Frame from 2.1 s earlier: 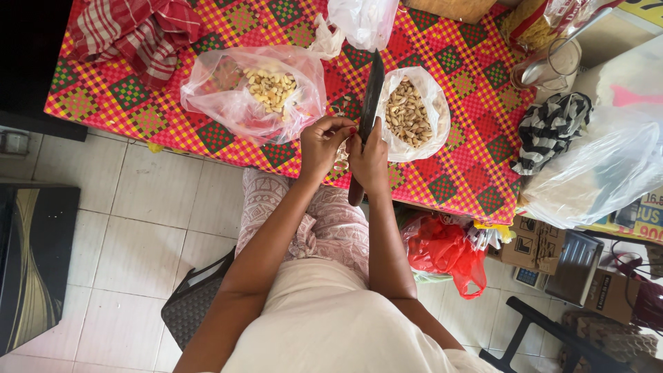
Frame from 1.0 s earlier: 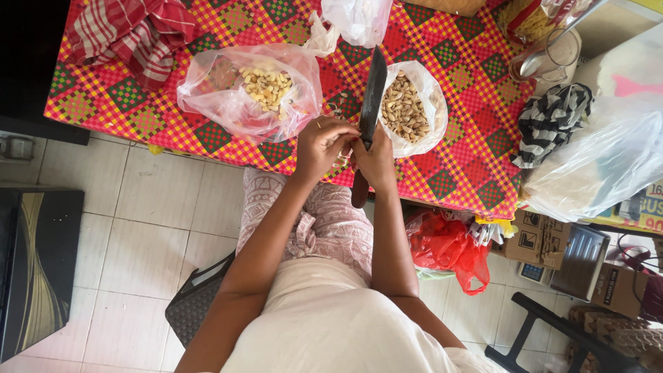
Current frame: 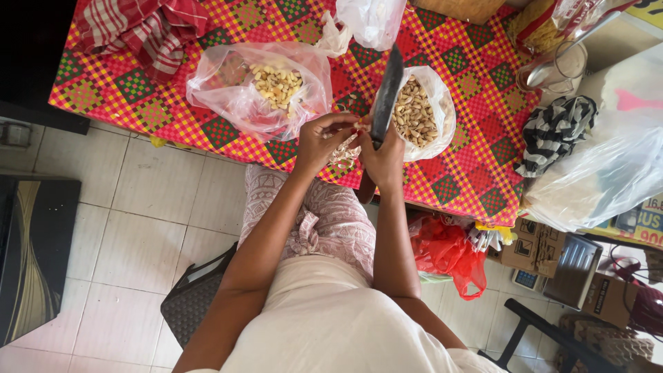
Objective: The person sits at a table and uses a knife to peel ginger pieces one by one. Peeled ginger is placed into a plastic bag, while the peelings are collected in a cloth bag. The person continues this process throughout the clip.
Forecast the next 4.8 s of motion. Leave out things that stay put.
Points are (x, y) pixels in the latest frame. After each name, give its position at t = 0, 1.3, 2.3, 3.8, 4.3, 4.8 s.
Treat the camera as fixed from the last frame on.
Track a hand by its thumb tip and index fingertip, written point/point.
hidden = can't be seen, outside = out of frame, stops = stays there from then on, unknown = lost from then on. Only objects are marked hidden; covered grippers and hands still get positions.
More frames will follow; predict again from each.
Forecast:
large knife with brown handle: (380, 126) (387, 127) (421, 129) (457, 149) (428, 139) (388, 140)
small ginger piece: (359, 125) (361, 131) (277, 85) hidden hidden hidden
small ginger piece: hidden hidden hidden (441, 135) (421, 128) (378, 134)
left hand: (351, 130)/(354, 117) (355, 135)/(356, 127) (276, 89)/(269, 70) (434, 133)/(436, 125) (414, 129)/(413, 123) (367, 134)/(365, 138)
right hand: (364, 132)/(366, 120) (370, 132)/(372, 128) (404, 133)/(407, 122) (446, 149)/(450, 135) (421, 140)/(420, 135) (381, 145)/(387, 135)

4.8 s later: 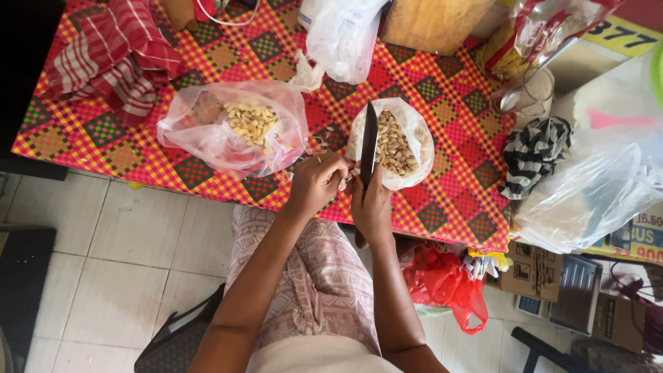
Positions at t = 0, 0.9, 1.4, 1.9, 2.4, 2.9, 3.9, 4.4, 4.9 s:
large knife with brown handle: (367, 172) (351, 177) (350, 176) (353, 173) (344, 154) (336, 147) (288, 182) (299, 182) (336, 169)
small ginger piece: (354, 167) (339, 163) (341, 175) (309, 172) (267, 173) (252, 173) (284, 176) (289, 178) (328, 158)
left hand: (342, 167)/(340, 172) (329, 174)/(330, 162) (337, 180)/(338, 170) (303, 176)/(304, 166) (262, 177)/(265, 166) (246, 178)/(246, 167) (279, 181)/(280, 171) (286, 184)/(288, 173) (327, 166)/(323, 155)
right hand: (360, 178)/(365, 167) (340, 180)/(340, 166) (345, 185)/(352, 171) (346, 178)/(355, 166) (332, 161)/(338, 162) (326, 154)/(331, 153) (287, 190)/(286, 177) (293, 191)/(295, 178) (330, 175)/(334, 166)

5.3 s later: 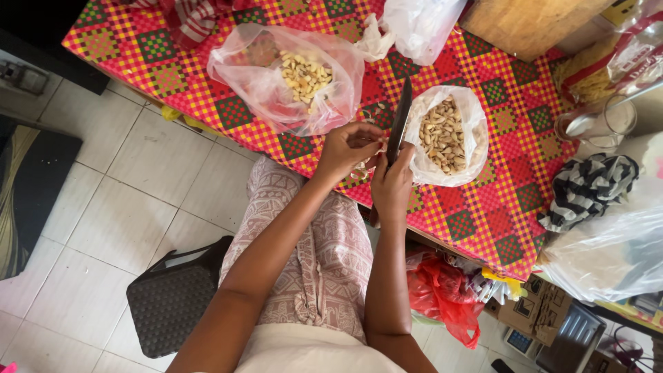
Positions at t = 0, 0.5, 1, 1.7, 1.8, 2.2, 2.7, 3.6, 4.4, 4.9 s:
large knife with brown handle: (393, 149) (391, 165) (390, 178) (388, 173) (382, 172) (373, 168) (372, 165) (363, 172) (386, 166) (401, 150)
small ginger piece: (383, 139) (357, 168) (359, 175) (357, 166) (357, 162) (361, 163) (361, 160) (352, 166) (356, 161) (311, 83)
left hand: (378, 145)/(379, 135) (348, 165)/(355, 160) (354, 174)/(355, 166) (352, 168)/(351, 155) (351, 164)/(349, 153) (354, 162)/(352, 153) (355, 161)/(355, 151) (345, 162)/(349, 158) (347, 156)/(352, 151) (309, 84)/(304, 81)
right hand: (384, 152)/(392, 145) (367, 169)/(373, 164) (365, 174)/(370, 175) (371, 171)/(378, 163) (371, 174)/(384, 159) (365, 176)/(381, 157) (364, 172)/(376, 157) (356, 180)/(367, 160) (376, 172)/(389, 149) (391, 150)/(397, 151)

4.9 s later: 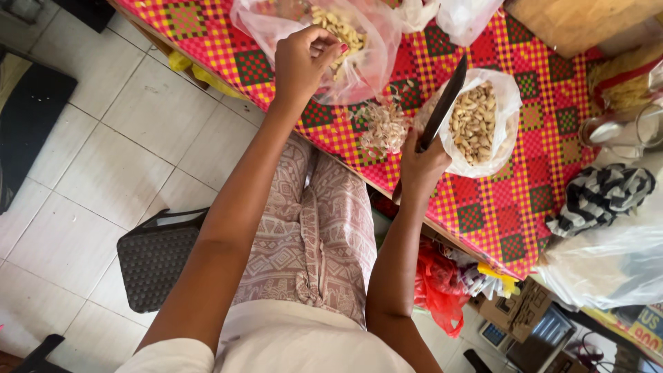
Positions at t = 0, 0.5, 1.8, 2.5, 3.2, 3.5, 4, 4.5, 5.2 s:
large knife with brown handle: (430, 131) (424, 136) (474, 203) (481, 198) stops
black and white striped bag: (603, 198) (603, 198) (603, 198) (603, 198) (530, 181) (402, 159) (276, 194) (286, 198) (294, 191)
left hand: (338, 46)/(333, 42) (358, 124)/(366, 98) (362, 174)/(372, 150) (388, 158)/(405, 139) (494, 165)/(502, 118) (339, 131)/(357, 117) (236, 165)/(229, 125) (274, 171)/(289, 153) (277, 154)/(287, 141)
right hand: (414, 130)/(420, 133) (401, 138)/(416, 142) (470, 206)/(516, 198) (543, 201)/(574, 207) (445, 208)/(457, 210) (432, 222)/(470, 216) (355, 196)/(334, 167) (307, 213)/(299, 198) (421, 149)/(430, 125)

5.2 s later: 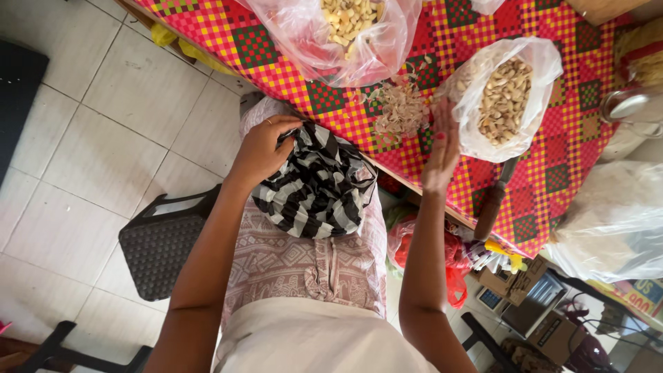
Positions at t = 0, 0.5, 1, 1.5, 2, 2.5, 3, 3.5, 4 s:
white plastic bag of unpeeled pieces: (499, 98) (513, 98) stops
pile of papery peelings: (399, 108) (399, 108) (399, 108) (399, 108) (390, 102) (395, 109) (368, 130) (340, 151) (312, 173)
left hand: (291, 140)/(301, 126) (292, 135)/(302, 118) (299, 133)/(310, 116) (297, 134)/(307, 117) (303, 134)/(311, 116) (304, 131)/(312, 115) (298, 128)/(298, 119) (300, 137)/(303, 122) (296, 145)/(300, 120)
right hand: (445, 133)/(454, 105) (458, 129)/(469, 106) (435, 116)/(433, 103) (529, 103)/(531, 96) (357, 121)/(409, 70) (381, 90)/(387, 94) (307, 166)/(307, 152) (314, 177)/(306, 170) (457, 157)/(457, 145)

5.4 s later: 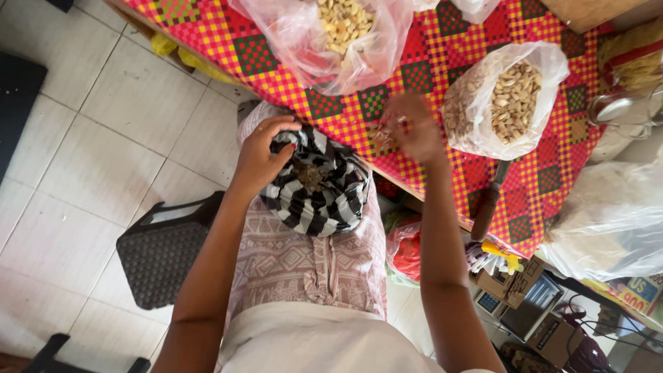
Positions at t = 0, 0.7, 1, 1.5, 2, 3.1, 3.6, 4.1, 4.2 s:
black and white striped bag: (315, 180) (319, 183) (317, 182) (314, 185) (340, 193) (394, 107) (392, 107) (387, 103) (387, 103)
pile of papery peelings: (310, 174) (310, 174) (310, 174) (310, 174) (335, 200) (402, 113) stops
left hand: (293, 146)/(297, 125) (307, 149)/(312, 128) (300, 148)/(306, 129) (303, 151)/(310, 131) (292, 196)/(320, 183) (362, 90)/(382, 52) (403, 119)/(429, 96) (496, 104)/(497, 106) (492, 96)/(491, 99)
right hand: (392, 120)/(390, 109) (364, 138)/(372, 123) (368, 138)/(375, 138) (333, 165)/(334, 165) (345, 231)/(348, 191) (474, 137)/(481, 110) (511, 185)/(519, 189) (474, 200)/(506, 205) (469, 201)/(498, 205)

